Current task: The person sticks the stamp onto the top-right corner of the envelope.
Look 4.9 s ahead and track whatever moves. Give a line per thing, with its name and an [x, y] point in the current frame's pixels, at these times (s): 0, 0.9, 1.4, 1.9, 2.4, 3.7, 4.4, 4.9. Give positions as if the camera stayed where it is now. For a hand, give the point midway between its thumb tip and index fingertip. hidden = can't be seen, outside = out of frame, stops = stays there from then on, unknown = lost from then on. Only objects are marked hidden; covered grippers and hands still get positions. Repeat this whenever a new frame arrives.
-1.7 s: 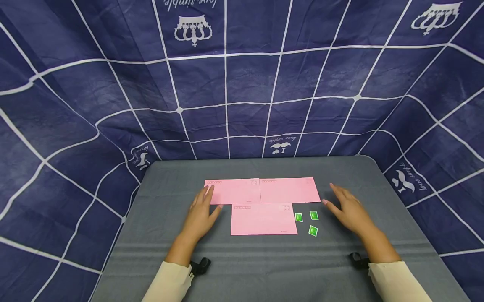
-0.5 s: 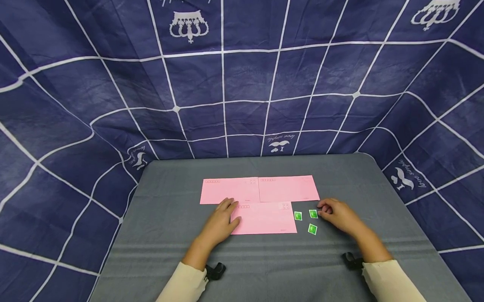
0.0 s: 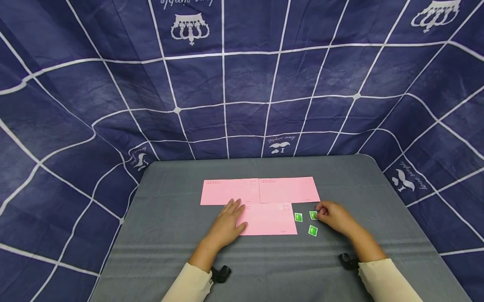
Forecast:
green postage stamp: [313, 216] [313, 216] [312, 212] [308, 211] [302, 210] [290, 209] [285, 208] [282, 207]
right hand: [317, 217] [318, 216] [317, 213] [313, 211] [307, 210] [293, 210] [288, 209] [286, 207]

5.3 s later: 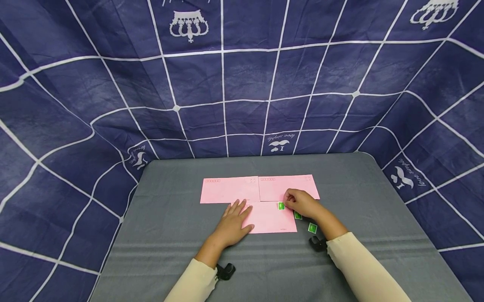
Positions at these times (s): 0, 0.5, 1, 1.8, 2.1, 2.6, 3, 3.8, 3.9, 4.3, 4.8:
right hand: [284, 205] [285, 205] [283, 205] [282, 205] [282, 205] [283, 202] [285, 201] [292, 202] [293, 203] [299, 209] [306, 216]

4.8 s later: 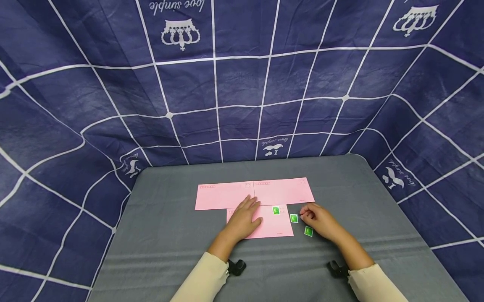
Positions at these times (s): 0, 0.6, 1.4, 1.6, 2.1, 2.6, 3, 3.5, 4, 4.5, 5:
green postage stamp: [309, 232] [309, 232] [309, 231] [308, 231] [309, 231] [309, 231] [309, 231] [309, 231] [309, 226] [308, 220] [307, 216]
right hand: [301, 219] [309, 229] [310, 232] [311, 233] [310, 233] [309, 234] [310, 234] [312, 232] [310, 227] [310, 221] [310, 216]

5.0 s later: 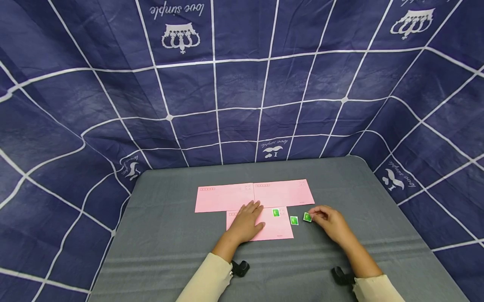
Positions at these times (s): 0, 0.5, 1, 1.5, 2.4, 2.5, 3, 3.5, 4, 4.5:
green postage stamp: [307, 217] [306, 213] [305, 208] [305, 202] [301, 195] [302, 195] [302, 193] [301, 192] [300, 190] [299, 188]
right hand: [310, 218] [309, 213] [308, 208] [307, 202] [304, 194] [304, 194] [305, 192] [305, 190] [303, 188] [301, 185]

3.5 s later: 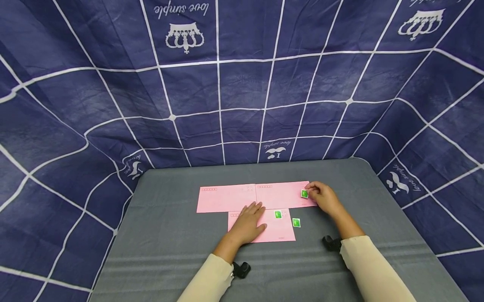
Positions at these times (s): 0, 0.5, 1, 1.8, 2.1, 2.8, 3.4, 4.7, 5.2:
right hand: [308, 192] [306, 190] [304, 187] [302, 185] stops

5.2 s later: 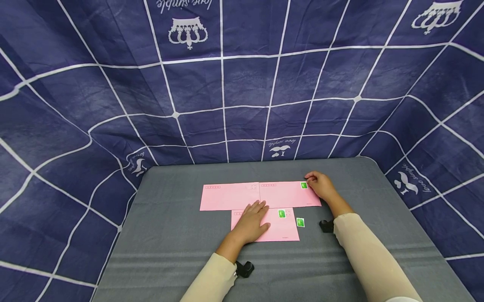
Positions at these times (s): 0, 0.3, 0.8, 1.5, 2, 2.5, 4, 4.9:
left hand: [267, 217] [267, 216] [268, 213] [257, 203] [253, 201] [245, 201] [234, 208] [234, 209]
right hand: [307, 180] [308, 180] [311, 181] [309, 180] [309, 184] [310, 190] [304, 218] [304, 224]

